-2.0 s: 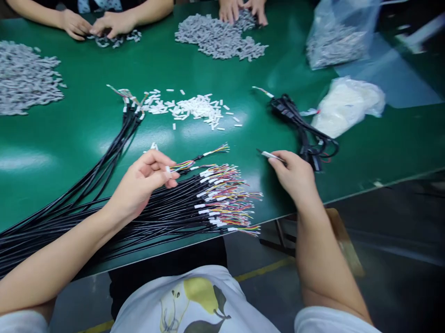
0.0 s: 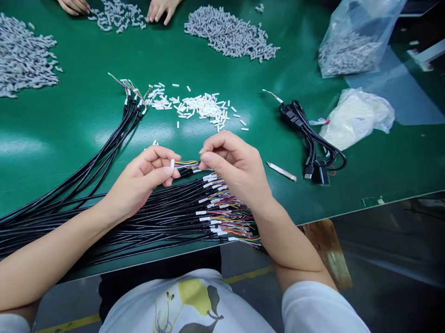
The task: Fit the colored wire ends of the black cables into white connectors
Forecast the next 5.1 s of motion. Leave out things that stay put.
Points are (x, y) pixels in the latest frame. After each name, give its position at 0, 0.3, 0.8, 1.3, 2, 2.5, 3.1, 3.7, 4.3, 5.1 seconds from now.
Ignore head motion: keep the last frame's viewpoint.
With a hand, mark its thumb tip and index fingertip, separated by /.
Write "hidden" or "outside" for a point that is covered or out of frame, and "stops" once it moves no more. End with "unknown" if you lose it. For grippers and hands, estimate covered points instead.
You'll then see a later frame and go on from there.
left hand: (179, 168)/(179, 160) (178, 166)/(179, 158) (180, 177)/(184, 169) (191, 176)/(184, 168) (182, 179)/(184, 182) (174, 171)/(173, 172) (183, 167)/(184, 158) (183, 167)/(183, 161) (183, 167)/(183, 160) (185, 169)/(182, 169)
right hand: (197, 155)/(201, 161) (200, 159)/(203, 166) (194, 163)/(195, 168) (186, 172)/(189, 176) (190, 158)/(192, 159) (185, 167)/(178, 170) (188, 173)/(184, 181) (194, 168)/(186, 176) (196, 169)/(183, 175) (188, 177)/(173, 179)

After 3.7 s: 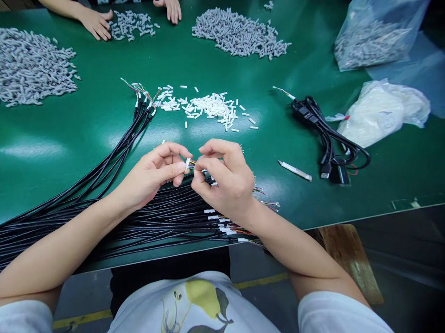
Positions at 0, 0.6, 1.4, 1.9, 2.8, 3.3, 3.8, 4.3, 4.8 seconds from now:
black cable with colored wires and white connector: (194, 166) (195, 166) (194, 170) (193, 169) (191, 169) (192, 163) (241, 154) (243, 146) (242, 145)
left hand: (191, 164)/(191, 159) (191, 165)/(191, 158) (193, 166)/(190, 167) (193, 171)/(191, 164) (190, 169)/(192, 161) (187, 161)/(188, 148) (236, 172)/(226, 176) (247, 148)/(238, 155) (247, 147)/(234, 160)
right hand: (202, 166)/(195, 174) (204, 167)/(192, 173) (196, 175)/(181, 176) (199, 171)/(192, 175) (189, 168)/(193, 184) (187, 167)/(187, 176) (253, 129)/(238, 142) (252, 124)/(244, 147) (252, 124)/(235, 135)

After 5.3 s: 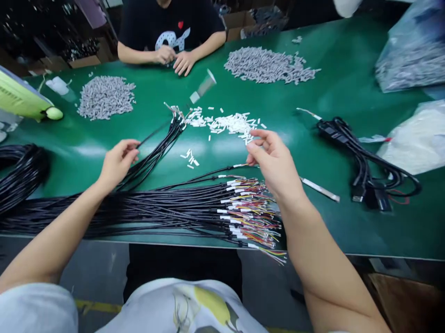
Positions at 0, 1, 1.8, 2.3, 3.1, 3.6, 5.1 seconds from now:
black cable with colored wire ends: hidden (170, 181) (189, 201) (190, 193) (199, 202) (203, 195) (201, 194)
left hand: (138, 153)/(140, 146) (134, 188)/(130, 195) (171, 202)/(178, 206) (189, 156)/(186, 162) (192, 168)/(188, 174) (202, 138)/(199, 140) (196, 170)/(193, 167)
right hand: (247, 146)/(248, 136) (191, 188)/(187, 180) (187, 156)/(188, 168) (185, 161)/(186, 174) (184, 177)/(193, 178) (196, 167)/(197, 170) (202, 167)/(201, 172)

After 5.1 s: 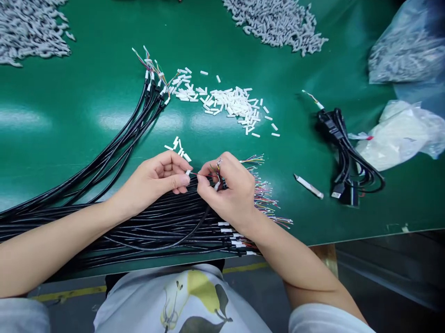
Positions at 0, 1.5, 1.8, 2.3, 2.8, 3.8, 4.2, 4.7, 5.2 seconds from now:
black cable with colored wire ends: (204, 216) (202, 206) (201, 205) (204, 208) (203, 222) (206, 216) (204, 219) (205, 219) (206, 214)
small white connector: (188, 172) (183, 169) (181, 166) hidden hidden (190, 173) (189, 174) (190, 176) (185, 169)
left hand: (194, 178)/(190, 172) (194, 172)/(186, 168) (192, 168)/(183, 168) (192, 161)/(180, 168) (194, 169)/(188, 173) (195, 175)/(194, 172) (195, 177)/(192, 170) (198, 182)/(191, 173) (191, 171)/(187, 168)
right hand: (203, 172)/(202, 181) (204, 160)/(199, 162) (213, 149)/(204, 154) (211, 151)/(213, 158) (191, 171)/(200, 179) (204, 172)/(205, 179) (205, 174)/(204, 182) (203, 174)/(202, 183) (205, 159)/(203, 162)

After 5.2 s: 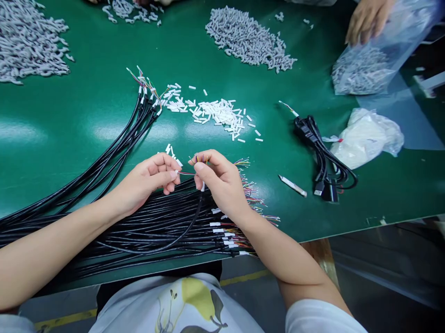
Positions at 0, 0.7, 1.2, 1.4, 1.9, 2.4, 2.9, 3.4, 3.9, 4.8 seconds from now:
small white connector: (176, 172) (173, 169) (171, 168) (172, 170) (173, 169) (179, 172) (182, 177) (182, 178) (181, 179) (172, 168)
left hand: (181, 173)/(178, 171) (179, 169)/(174, 168) (174, 169)/(170, 169) (178, 170)/(175, 168) (177, 169)/(174, 168) (184, 174)/(180, 171) (187, 181)/(182, 174) (190, 184)/(181, 175) (190, 183)/(181, 176) (178, 170)/(178, 166)
right hand: (193, 162)/(192, 165) (198, 156)/(193, 162) (196, 157)/(200, 161) (184, 173)/(190, 169) (192, 161)/(190, 165) (188, 177)/(190, 182) (195, 175)/(193, 184) (194, 176)/(193, 183) (191, 177)/(192, 184) (199, 154)/(198, 160)

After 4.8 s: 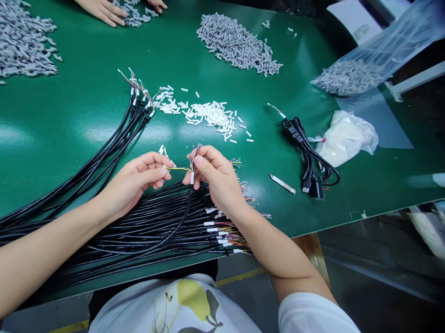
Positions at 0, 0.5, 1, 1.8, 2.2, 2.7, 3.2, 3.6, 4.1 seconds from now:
black cable with colored wire ends: (188, 205) (189, 207) (185, 210) (189, 222) (187, 223) (191, 216) stops
small white connector: (165, 168) (166, 169) hidden hidden hidden (169, 183) (174, 176) stops
left hand: (171, 170)/(171, 166) (171, 171)/(171, 168) (167, 161)/(163, 174) (177, 170)/(177, 170) (177, 169)/(170, 174) (180, 171)/(174, 174) (182, 178)/(174, 173) (181, 183)/(175, 174) (181, 182)/(174, 175)
right hand: (191, 154)/(191, 160) (187, 155)/(193, 163) (184, 158)/(191, 164) (176, 173)/(185, 178) (176, 173)/(184, 177) (181, 174)/(185, 180) (187, 179)/(186, 184) stops

